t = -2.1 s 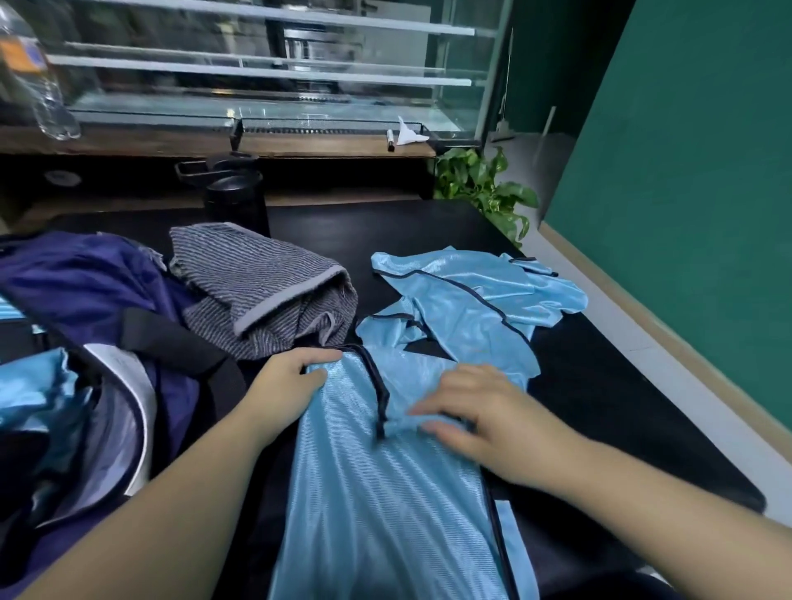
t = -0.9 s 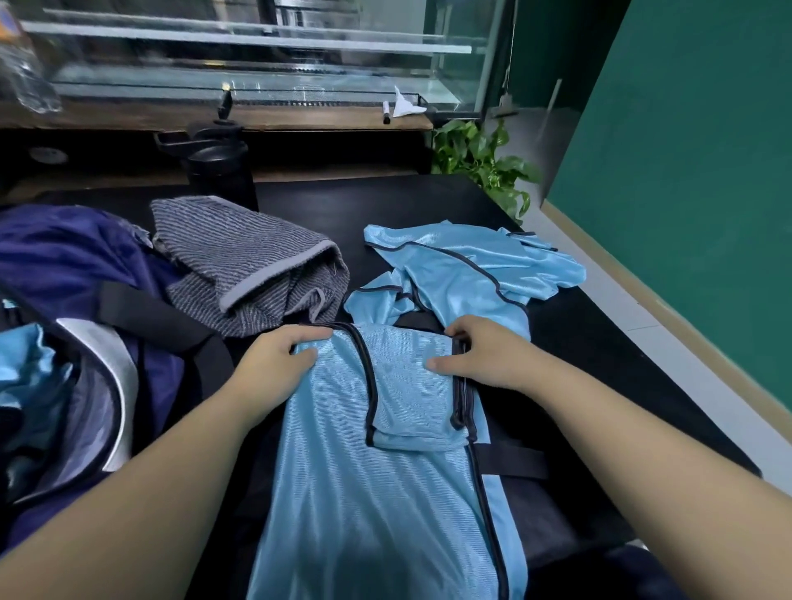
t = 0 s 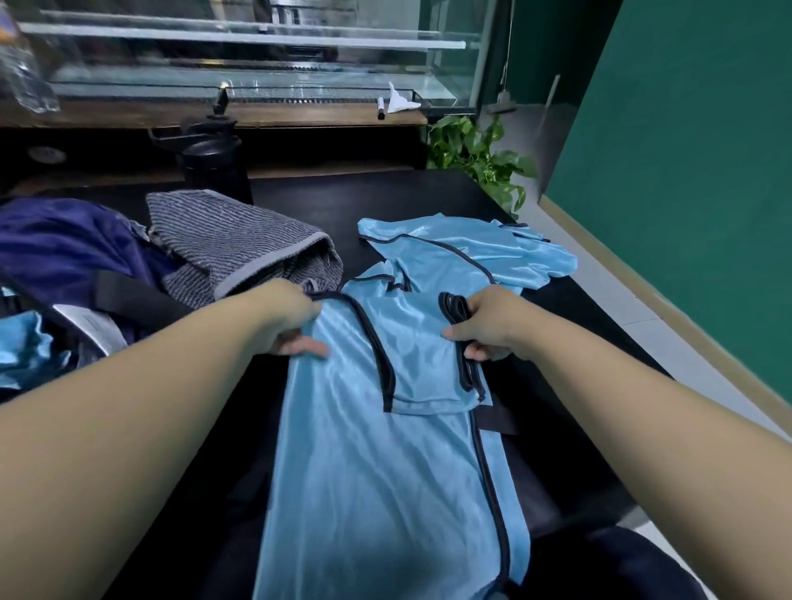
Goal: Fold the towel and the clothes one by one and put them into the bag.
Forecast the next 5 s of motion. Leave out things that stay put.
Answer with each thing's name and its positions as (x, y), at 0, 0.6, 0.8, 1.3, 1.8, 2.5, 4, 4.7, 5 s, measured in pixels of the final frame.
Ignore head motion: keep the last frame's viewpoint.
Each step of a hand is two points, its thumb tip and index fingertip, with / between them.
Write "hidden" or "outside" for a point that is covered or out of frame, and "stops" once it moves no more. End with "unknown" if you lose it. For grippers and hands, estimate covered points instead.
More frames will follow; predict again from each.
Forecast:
light blue sports vest with black trim: (390, 439) (413, 477) (414, 502) (419, 509) (425, 497) (418, 483) (412, 468) (415, 524) (405, 496)
left hand: (323, 305)/(315, 312) (318, 385)/(329, 369) (310, 468)/(343, 463) (381, 477)/(411, 426) (436, 462)/(451, 412) (419, 406)/(427, 361) (319, 383)/(300, 387) (363, 561)/(339, 533) (382, 409)/(363, 394)
right hand: (445, 332)/(460, 328) (500, 351)/(484, 330) (521, 415)/(491, 399) (495, 418)/(462, 384) (513, 381)/(506, 344) (451, 346)/(438, 323) (522, 366)/(516, 349) (511, 515)/(501, 502) (446, 577)/(439, 508)

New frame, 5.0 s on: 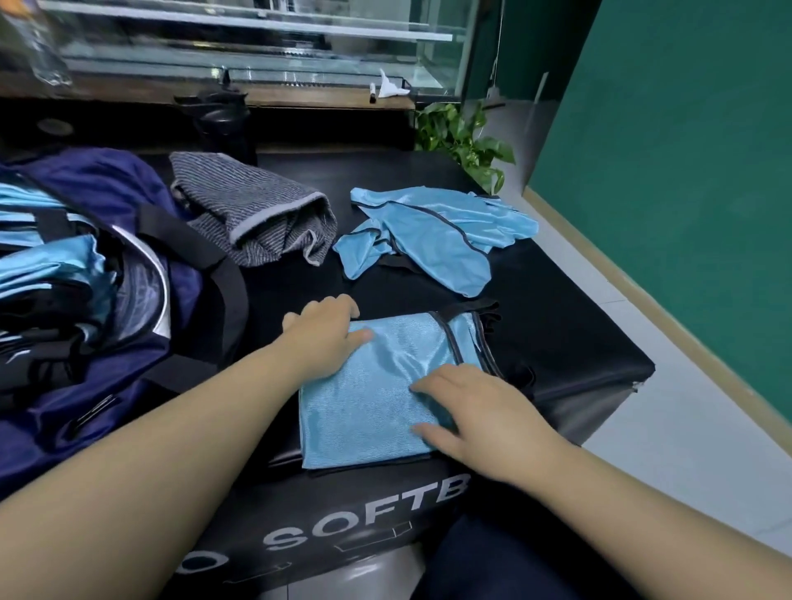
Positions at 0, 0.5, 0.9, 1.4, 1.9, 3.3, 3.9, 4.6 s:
light blue sports vest with black trim: (386, 386) (376, 393) (374, 364) (373, 370) (372, 353) (342, 333) (219, 352) outside
left hand: (370, 326)/(354, 318) (333, 345)/(317, 332) (313, 370)/(316, 380) (276, 401)/(333, 390) (314, 387)/(347, 359) (308, 288)/(282, 301) (189, 296)/(147, 263) outside
right hand: (415, 426)/(412, 391) (424, 403)/(417, 392) (430, 349)/(410, 345) (448, 425)/(419, 378) (425, 346)/(419, 351) (353, 310)/(346, 231) (182, 311)/(213, 298) (11, 217)/(54, 251)

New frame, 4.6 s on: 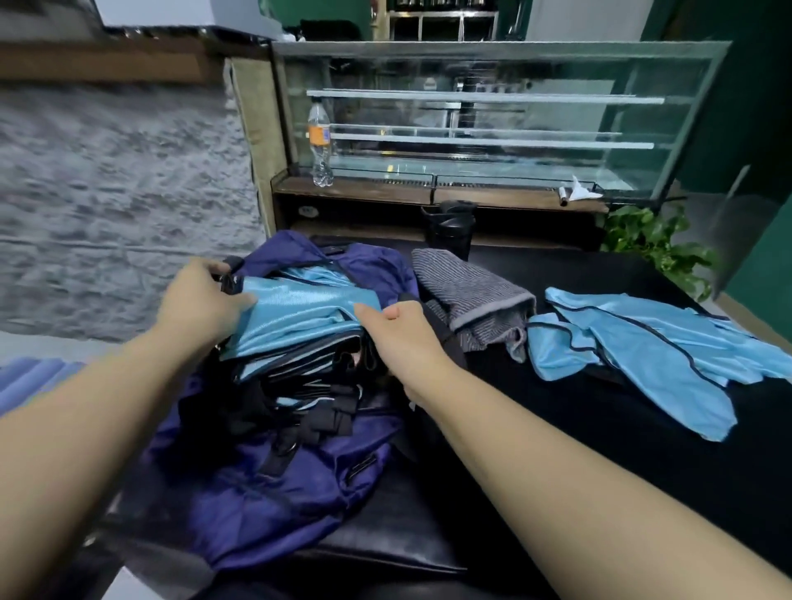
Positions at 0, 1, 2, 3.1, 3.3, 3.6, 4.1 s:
light blue sports vest with black trim: (303, 315) (312, 323) (292, 331) stops
light blue sports vest with black trim: (650, 346) (650, 346) (645, 335) (612, 398) (601, 416) (593, 418) (602, 440)
left hand: (253, 294)/(231, 276) (322, 316)/(317, 317) (494, 415)/(499, 384) (577, 387)/(558, 413) (553, 385)/(540, 411) (533, 395)/(511, 409) (570, 365)/(589, 357)
right hand: (353, 303)/(369, 330) (364, 339)/(370, 319) (634, 375)/(663, 357) (640, 378)/(632, 385) (660, 391)/(657, 376) (645, 426)/(629, 406) (640, 399)/(633, 382)

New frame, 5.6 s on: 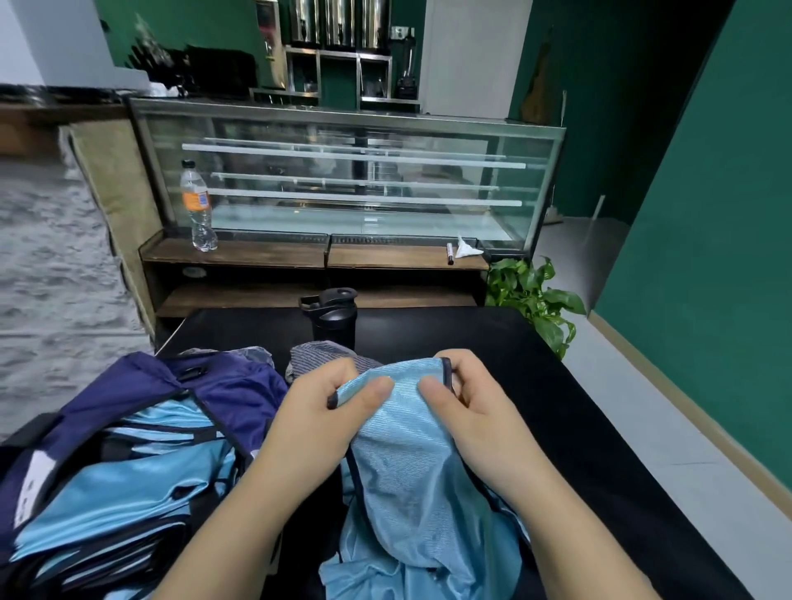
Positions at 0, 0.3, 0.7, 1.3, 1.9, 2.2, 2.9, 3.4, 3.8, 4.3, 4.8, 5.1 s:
light blue sports vest with black trim: (415, 489) (411, 495) (424, 547) (436, 539) (434, 540) (448, 549) (466, 566) (462, 548) (464, 547) (475, 541) (477, 556) (474, 551)
left hand: (400, 375)/(352, 412) (387, 392)/(374, 405) (381, 365)/(384, 402) (375, 434)/(359, 436) (386, 445)/(370, 452) (428, 496)/(413, 489) (492, 498)/(495, 470) (438, 444)/(455, 416) (429, 447)/(448, 406) (451, 454)/(442, 381) (452, 465)/(448, 386) (484, 464)/(475, 401)
right hand: (419, 375)/(425, 387) (415, 370)/(408, 382) (427, 462)/(417, 455) (485, 494)/(499, 480) (522, 553)/(547, 564) (528, 521)/(540, 537) (496, 442)/(489, 457) (518, 413)/(513, 413) (530, 402)/(519, 402) (523, 443)/(529, 362) (535, 452)/(532, 402) (545, 483)/(538, 404)

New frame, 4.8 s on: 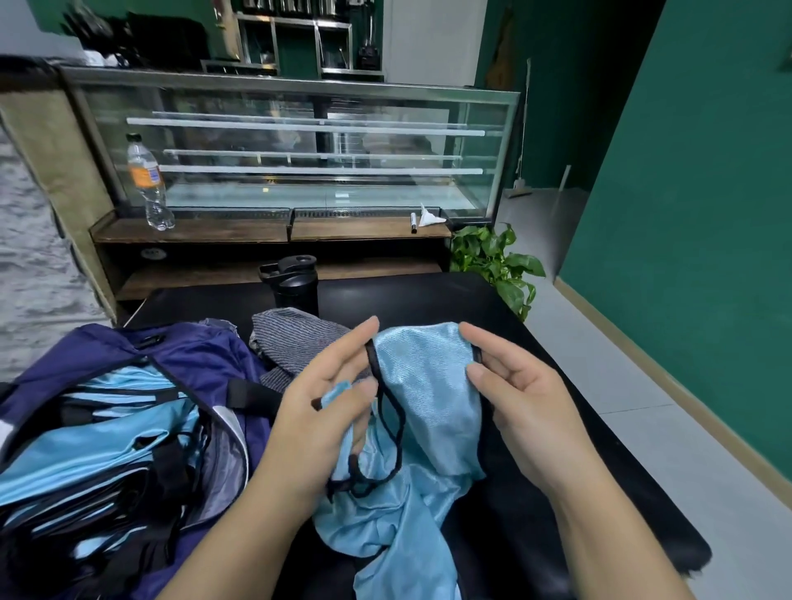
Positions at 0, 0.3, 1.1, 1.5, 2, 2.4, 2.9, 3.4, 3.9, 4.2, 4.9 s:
light blue sports vest with black trim: (408, 458) (411, 459) (430, 520) (430, 564) outside outside outside outside outside outside hidden
left hand: (384, 383)/(379, 316) (419, 387)/(411, 333) (434, 471)/(431, 432) (437, 527)/(447, 491) outside outside outside unknown
right hand: (465, 374)/(459, 328) (476, 401)/(466, 331) (531, 500)/(500, 464) (520, 554)/(512, 484) outside outside outside outside outside outside outside

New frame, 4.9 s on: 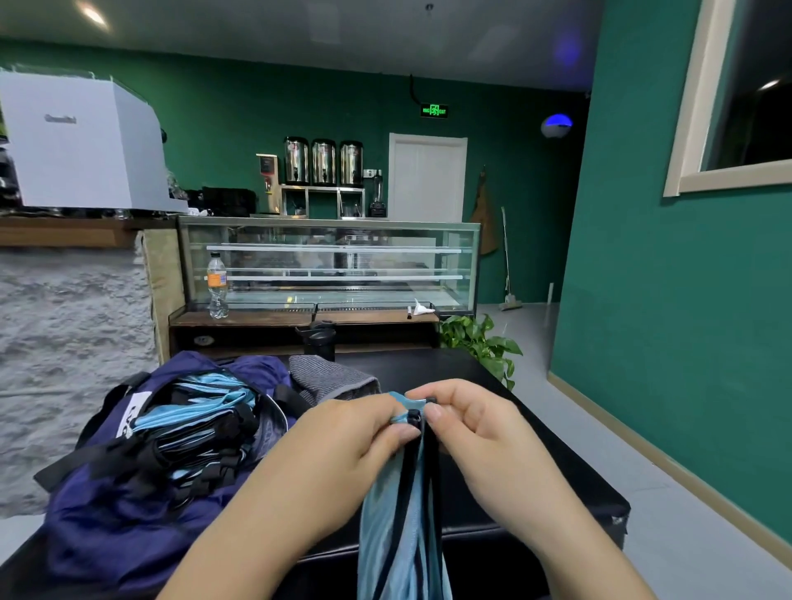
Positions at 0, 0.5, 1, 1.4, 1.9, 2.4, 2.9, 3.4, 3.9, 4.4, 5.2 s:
light blue sports vest with black trim: (402, 513) (378, 533) (395, 519) (398, 516) (361, 428) (393, 380) (390, 382) (411, 399) (392, 395) (393, 424) (390, 416)
left hand: (425, 420)/(399, 445) (395, 441)/(360, 447) (418, 442)/(385, 450) (394, 429)/(377, 431) (403, 250)/(346, 254) (365, 172)/(319, 188) (391, 172)/(373, 192) (368, 332)/(328, 324) (349, 248)/(344, 265) (350, 308)/(356, 296) (341, 375)/(359, 375)
right hand: (423, 403)/(402, 406) (391, 436)/(376, 414) (427, 396)/(414, 403) (445, 383)/(431, 390) (426, 244)/(410, 252) (383, 144)/(402, 167) (393, 112)/(391, 152) (492, 153)/(493, 188) (511, 104)/(508, 137) (464, 202)/(462, 222) (430, 300)/(431, 311)

